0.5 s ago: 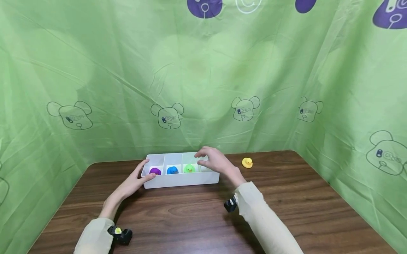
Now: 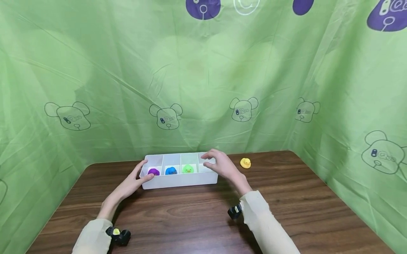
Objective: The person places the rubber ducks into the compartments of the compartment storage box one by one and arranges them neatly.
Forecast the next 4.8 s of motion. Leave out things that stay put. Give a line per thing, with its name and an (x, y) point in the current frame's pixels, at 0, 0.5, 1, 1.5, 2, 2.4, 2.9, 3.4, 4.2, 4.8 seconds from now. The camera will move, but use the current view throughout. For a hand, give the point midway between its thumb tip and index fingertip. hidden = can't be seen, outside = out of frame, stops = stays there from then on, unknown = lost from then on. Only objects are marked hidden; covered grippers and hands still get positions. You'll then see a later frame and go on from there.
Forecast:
yellow rubber duck: (245, 163) (245, 163) (245, 163) (245, 163) (245, 163) (245, 163) (245, 161) (245, 162) (242, 157) (234, 155)
right hand: (201, 162) (211, 163) (220, 159) (231, 158) (239, 158) (242, 158) (247, 159) (247, 161) (243, 157) (234, 154)

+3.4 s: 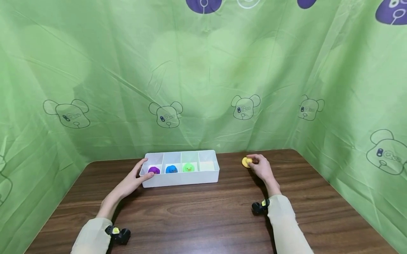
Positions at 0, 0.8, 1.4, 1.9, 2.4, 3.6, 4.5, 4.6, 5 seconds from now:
yellow rubber duck: (247, 162) (243, 157) (235, 156) (228, 154) (222, 153) (209, 159) (209, 164) stops
right hand: (248, 161) (244, 156) (235, 154) (229, 153) (223, 152) (208, 159) stops

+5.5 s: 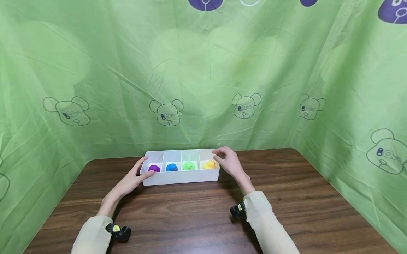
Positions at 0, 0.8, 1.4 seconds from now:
right hand: (212, 156) (218, 155) (223, 157)

